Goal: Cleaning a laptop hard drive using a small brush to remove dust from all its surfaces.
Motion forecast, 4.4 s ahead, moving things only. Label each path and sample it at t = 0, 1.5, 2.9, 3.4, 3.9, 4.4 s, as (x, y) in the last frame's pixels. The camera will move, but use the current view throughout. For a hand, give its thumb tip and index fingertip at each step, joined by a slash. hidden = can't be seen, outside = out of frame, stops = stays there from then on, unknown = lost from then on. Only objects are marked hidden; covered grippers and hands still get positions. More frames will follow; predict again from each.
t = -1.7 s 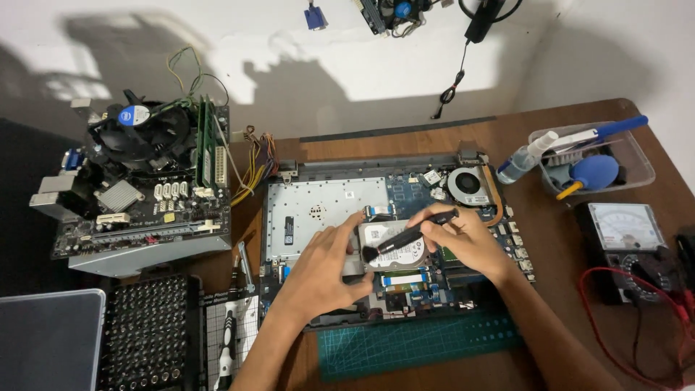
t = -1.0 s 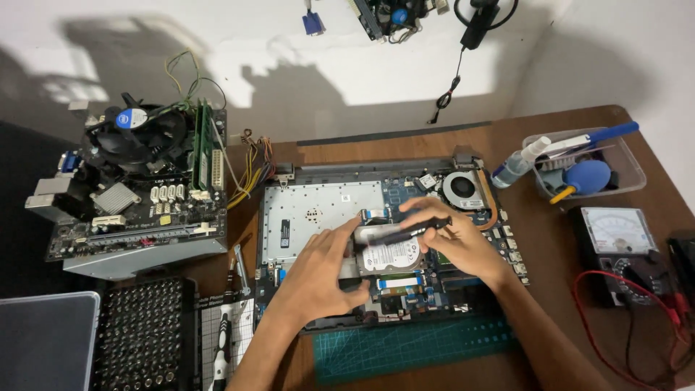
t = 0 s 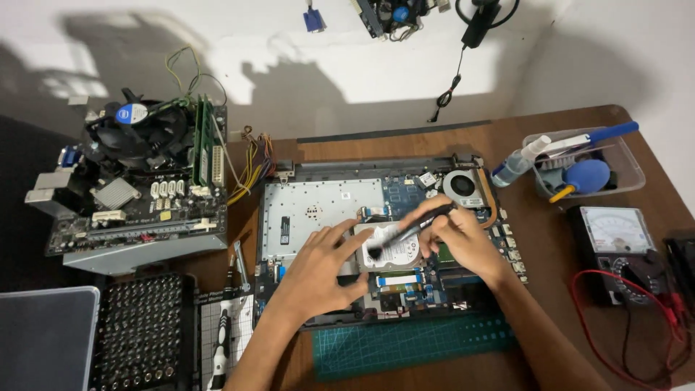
small black brush: (410, 229) (419, 221) (419, 212) (420, 215) stops
left hand: (364, 277)/(373, 230) (365, 276)/(362, 222) stops
right hand: (439, 219)/(416, 220) (416, 226)/(423, 215) (427, 212)/(420, 208) (427, 214)/(420, 212) (420, 229)/(407, 220) (420, 220)/(412, 208)

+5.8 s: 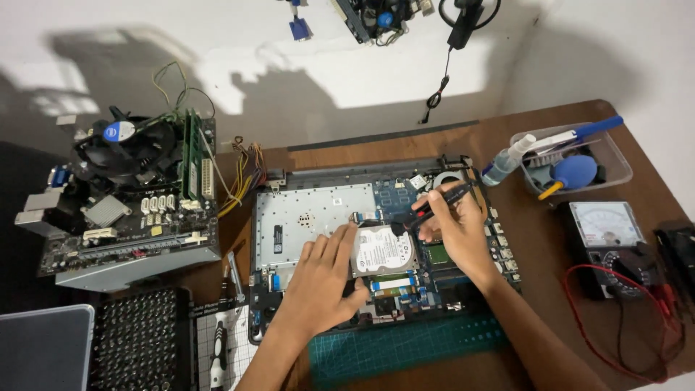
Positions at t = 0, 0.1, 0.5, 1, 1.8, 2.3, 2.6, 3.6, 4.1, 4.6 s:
small black brush: (431, 209) (436, 208) (417, 216) (432, 222) (433, 219) (421, 231) (416, 226) (435, 214) (430, 232) (439, 216)
left hand: (361, 283)/(354, 228) (362, 285)/(354, 229) (361, 282)/(354, 229) (361, 283)/(354, 229) (357, 280)/(355, 226) (364, 276)/(356, 227) (364, 277)/(356, 226) (353, 276)/(368, 237) (352, 275)/(369, 240) (352, 277)/(369, 242)
right hand: (432, 197)/(429, 200) (435, 193)/(435, 202) (418, 218)/(413, 209) (422, 205)/(427, 220) (431, 194)/(426, 213) (411, 216)/(412, 221) (412, 218)/(409, 220) (433, 196)/(429, 208) (420, 212)/(423, 226) (436, 198)/(436, 211)

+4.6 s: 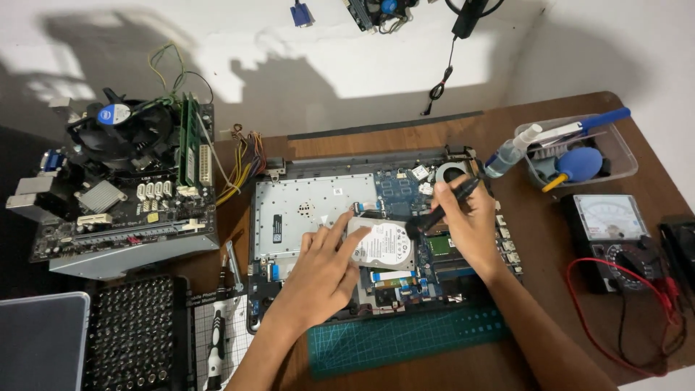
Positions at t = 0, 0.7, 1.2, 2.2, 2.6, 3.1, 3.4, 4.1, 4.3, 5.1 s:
small black brush: (442, 206) (426, 210) (401, 221) (397, 239) (398, 234) (403, 230) (403, 227) (398, 221) stops
left hand: (352, 267)/(370, 233) (366, 267)/(361, 224) (368, 268)/(355, 210) (367, 270)/(357, 217) stops
right hand: (439, 188)/(439, 201) (419, 207)/(417, 203) (408, 224)/(399, 216) (404, 231)/(395, 223) (407, 224)/(396, 211) (413, 217)/(399, 213) (413, 216)/(399, 217) (413, 223)/(400, 216) (415, 223)/(398, 219) (406, 225)/(397, 215)

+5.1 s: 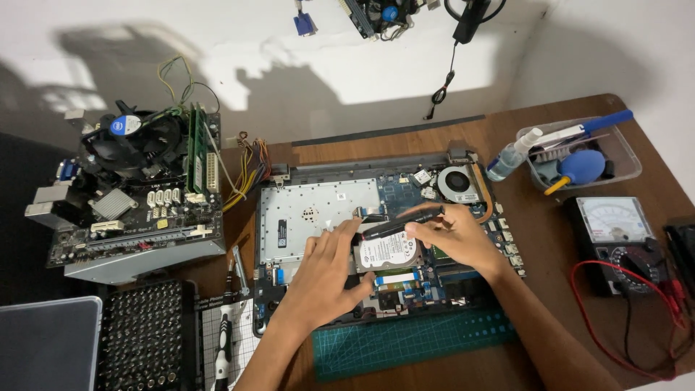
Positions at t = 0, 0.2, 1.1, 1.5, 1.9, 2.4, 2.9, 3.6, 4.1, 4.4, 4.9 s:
small black brush: (400, 225) (400, 222) (398, 224) (400, 216) (398, 224) (400, 218) (401, 216) (397, 233) (411, 208) (420, 207) (415, 219)
right hand: (409, 229)/(399, 220) (407, 230)/(397, 221) (410, 229)/(400, 222) (413, 224)/(400, 211) (412, 225)/(400, 217) (416, 220)/(404, 214) (417, 219)/(403, 209) (412, 228)/(400, 221) (425, 202)/(415, 199) (433, 197)/(432, 198) (423, 208)/(420, 210)

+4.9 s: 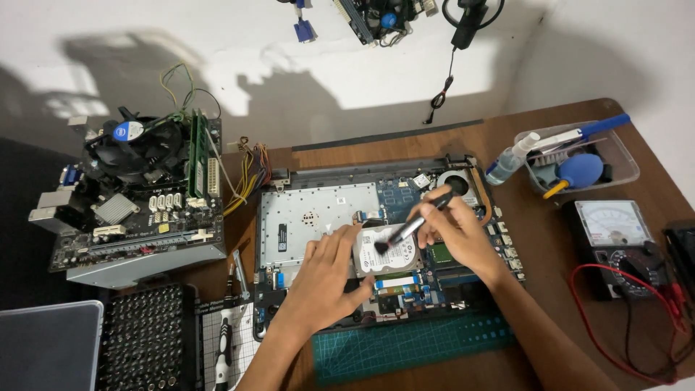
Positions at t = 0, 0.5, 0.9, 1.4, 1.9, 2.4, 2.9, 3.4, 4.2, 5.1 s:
small black brush: (414, 222) (407, 225) (406, 226) (404, 235) (404, 236) (413, 221) (411, 222) (408, 216) stops
silver laptop hard drive with white label: (387, 249) (387, 245) (383, 244) (376, 249) (369, 240) (367, 239) (373, 239) (378, 235) (377, 236) (379, 240)
left hand: (373, 277)/(361, 229) (374, 273)/(363, 227) (370, 272)/(363, 221) (355, 282)/(334, 206) (345, 262)/(348, 226) (342, 244)/(351, 233) (354, 225)/(357, 219) (322, 207)/(372, 218) (330, 208)/(370, 223) (343, 213)/(374, 222)
right hand: (422, 211)/(419, 213) (418, 218)/(410, 218) (419, 220)/(410, 219) (417, 220)/(408, 221) (417, 226)/(404, 224) (429, 213)/(415, 211) (431, 212)/(416, 211) (426, 213)/(413, 206) (420, 216)/(408, 210) (421, 213)/(405, 208)

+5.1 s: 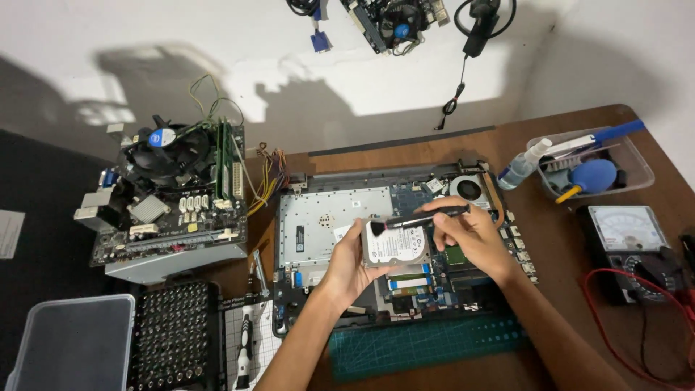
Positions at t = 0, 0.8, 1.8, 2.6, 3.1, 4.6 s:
small black brush: (419, 219) (415, 232) (416, 225) (419, 226) (428, 219) (431, 233)
right hand: (436, 217)/(420, 211) (432, 228)/(421, 223) (431, 232)/(420, 218) (434, 218)/(425, 216) (445, 200)/(435, 206) (442, 212)/(432, 219)

